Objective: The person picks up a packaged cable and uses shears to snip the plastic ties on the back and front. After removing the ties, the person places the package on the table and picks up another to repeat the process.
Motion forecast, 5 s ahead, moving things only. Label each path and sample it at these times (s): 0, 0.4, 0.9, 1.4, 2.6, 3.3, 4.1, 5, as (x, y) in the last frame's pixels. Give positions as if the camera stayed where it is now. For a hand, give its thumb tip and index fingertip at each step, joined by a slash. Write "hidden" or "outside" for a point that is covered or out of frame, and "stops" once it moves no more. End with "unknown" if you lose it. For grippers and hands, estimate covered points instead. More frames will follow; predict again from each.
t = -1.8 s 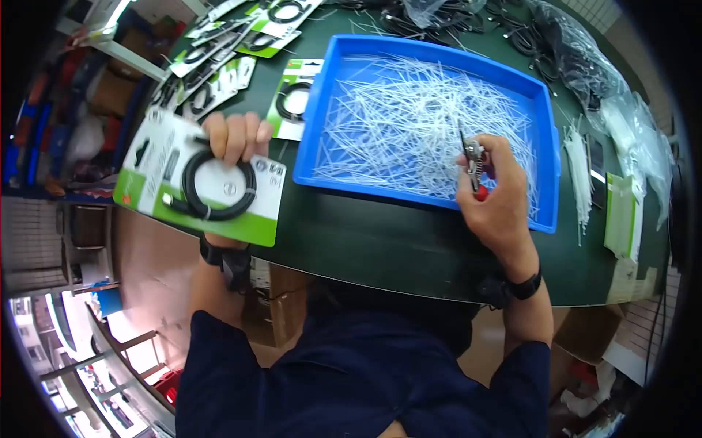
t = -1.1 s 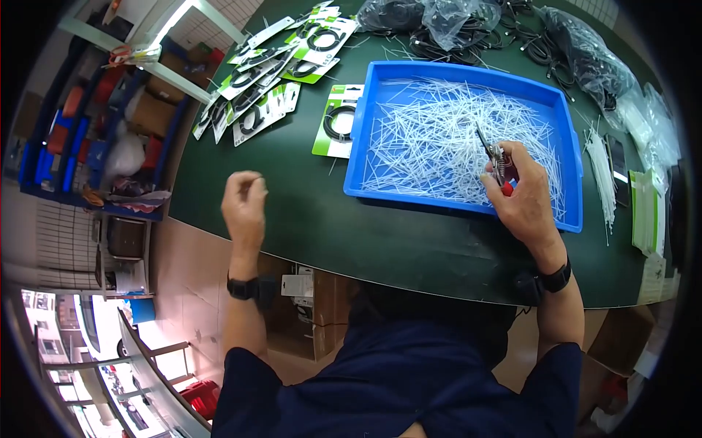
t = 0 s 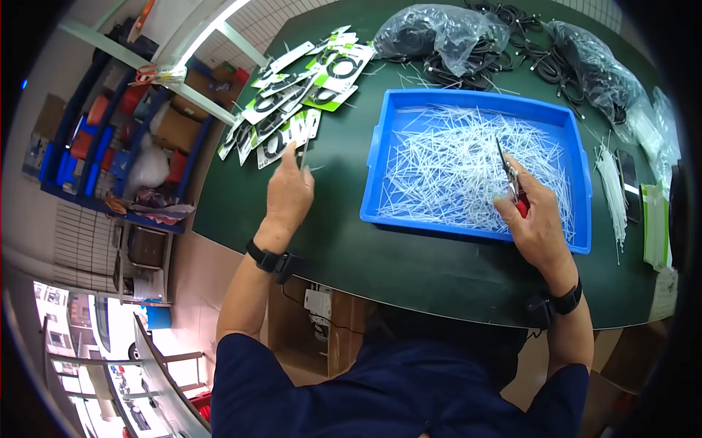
red-handled metal shears: (513, 183) (496, 177) (494, 174) (490, 174) (473, 195) (468, 198) (489, 187) (470, 193)
green and white carded cable: (304, 151) (380, 128) (443, 139) (437, 148) (437, 160) (438, 161) (409, 135) (415, 147)
left hand: (307, 170)/(297, 141) (356, 115)/(366, 107) (427, 130)/(434, 118) (425, 140)/(434, 127) (425, 137)/(440, 131) (427, 140)/(440, 132) (385, 115)/(402, 107) (385, 127)/(399, 117)
right hand: (498, 205)/(504, 158) (491, 209)/(501, 159) (496, 203)/(505, 152) (491, 203)/(498, 154) (478, 225)/(477, 174) (474, 227)/(471, 179) (491, 216)/(492, 168) (473, 221)/(476, 171)

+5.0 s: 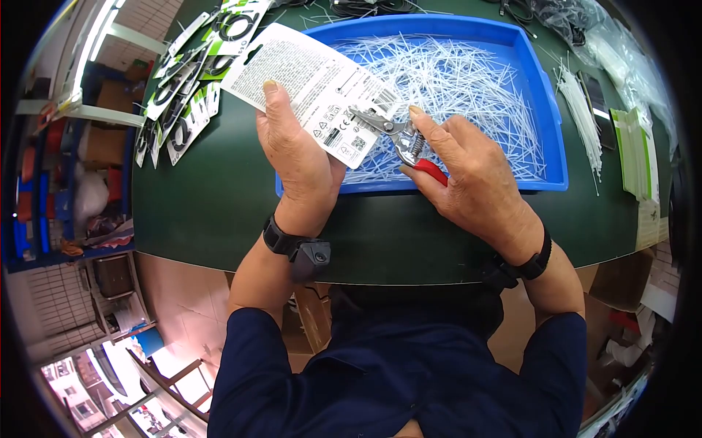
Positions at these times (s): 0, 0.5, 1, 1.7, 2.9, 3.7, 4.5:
red-handled metal shears: (405, 138) (415, 137) (451, 105) (387, 181) (410, 176) (413, 230) (480, 118)
green and white carded cable: (315, 95) (324, 86) (308, 66) (253, 138) (317, 148) (328, 157) (181, 302)
left hand: (270, 81)/(293, 62) (284, 69)/(298, 53) (259, 53)/(288, 57) (269, 55)/(285, 125) (320, 88)/(345, 127) (333, 107)/(343, 140) (153, 285)/(172, 289)
right hand: (416, 171)/(409, 109) (423, 168)/(421, 106) (446, 144)/(453, 80) (409, 213)/(388, 150) (409, 184)/(405, 150) (388, 190)/(390, 184) (463, 131)/(470, 106)

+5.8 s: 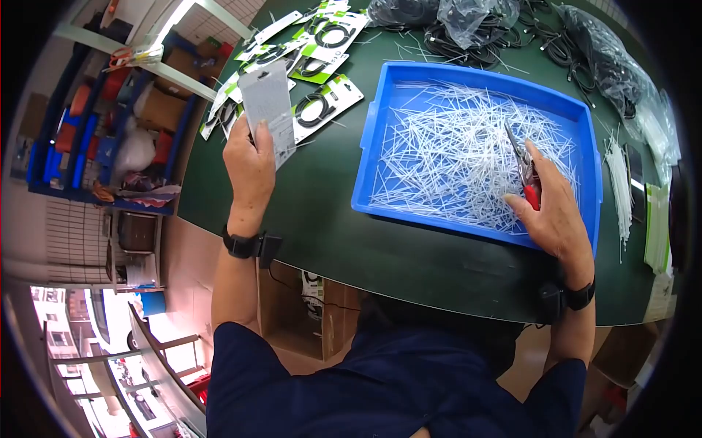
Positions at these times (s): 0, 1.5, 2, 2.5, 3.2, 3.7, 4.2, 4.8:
red-handled metal shears: (526, 172) (505, 167) (496, 174) (481, 184) (498, 180) (482, 184) (480, 187) (515, 164)
green and white carded cable: (269, 115) (449, 135) (448, 141) (455, 143) (431, 126) (416, 119) (421, 128) (430, 92)
left hand: (267, 125)/(263, 111) (444, 127)/(449, 105) (442, 125)/(452, 112) (446, 117)/(459, 114) (409, 97)/(425, 91) (384, 90)/(404, 81) (388, 99)/(410, 93) (423, 93)/(421, 75)
right hand: (513, 194)/(527, 145) (503, 195)/(519, 139) (493, 203)/(507, 151) (486, 220)/(490, 159) (495, 214)/(499, 157) (486, 218)/(489, 162) (483, 219)/(489, 164) (506, 198)/(521, 139)

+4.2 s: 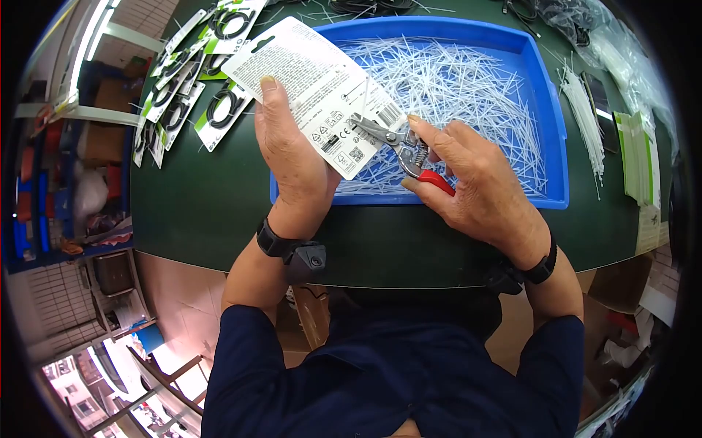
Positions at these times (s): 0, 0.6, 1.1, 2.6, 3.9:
red-handled metal shears: (406, 148) (443, 112) (450, 113) (396, 174) (438, 148)
green and white carded cable: (317, 99) (312, 55) (261, 27) (257, 142) (301, 172)
left hand: (266, 79)/(299, 62) (299, 58)/(301, 39) (255, 53)/(253, 35) (263, 74)/(284, 122) (310, 114)/(324, 142)
right hand: (420, 183)/(410, 119) (440, 155)/(443, 80) (443, 157)/(449, 76) (418, 200)/(399, 148) (415, 162)/(422, 138)

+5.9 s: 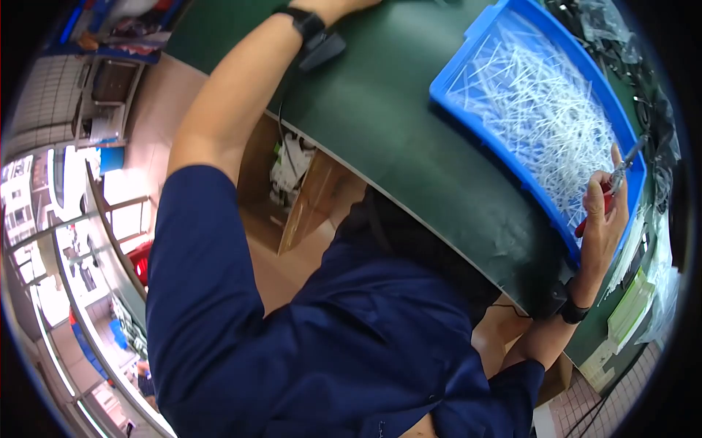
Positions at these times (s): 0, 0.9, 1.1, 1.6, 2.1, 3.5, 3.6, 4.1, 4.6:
red-handled metal shears: (615, 181) (606, 170) (602, 165) (608, 163) (604, 156) (571, 157) (572, 154) (566, 156) (574, 155)
green and white carded cable: hidden outside (529, 29) (595, 86) (588, 85) (554, 49) (556, 55) (554, 59) (584, 75)
left hand: outside outside outside/(529, 4) (595, 62)/(595, 54) (586, 70)/(585, 53) (551, 15)/(550, 11) (552, 17)/(551, 13) (552, 25)/(551, 20) (585, 50)/(577, 45)
right hand: (596, 178)/(614, 152) (591, 200)/(616, 156) (583, 201)/(619, 158) (586, 190)/(630, 163) (582, 183)/(627, 155) (559, 192)/(592, 146) (559, 191)/(592, 145) (553, 188)/(586, 144) (557, 189)/(598, 145)

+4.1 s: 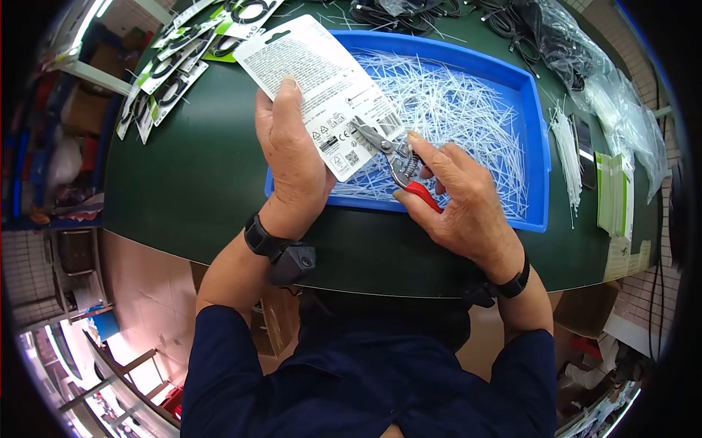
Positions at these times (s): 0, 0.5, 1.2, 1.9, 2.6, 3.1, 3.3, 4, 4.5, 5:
red-handled metal shears: (399, 161) (394, 162) (400, 160) (387, 179) (383, 197) (393, 192) (401, 169) (411, 205) (436, 211) (480, 142)
green and white carded cable: (321, 97) (337, 95) (361, 94) (246, 128) (268, 141) (267, 145) (273, 143) (322, 161) (260, 147) (144, 282)
left hand: (290, 77)/(303, 62) (306, 83)/(323, 68) (333, 89)/(338, 60) (267, 61)/(280, 98) (284, 58)/(300, 135) (270, 62)/(297, 130) (285, 69)/(299, 117) (345, 133)/(352, 140) (263, 75)/(267, 120) (124, 261)/(142, 272)
right hand: (409, 196)/(409, 136) (404, 199)/(408, 132) (408, 198)/(414, 132) (404, 212)/(397, 145) (405, 227)/(387, 170) (416, 219)/(401, 165) (405, 203)/(403, 149) (382, 199)/(398, 175) (392, 208)/(407, 188) (449, 153)/(457, 128)

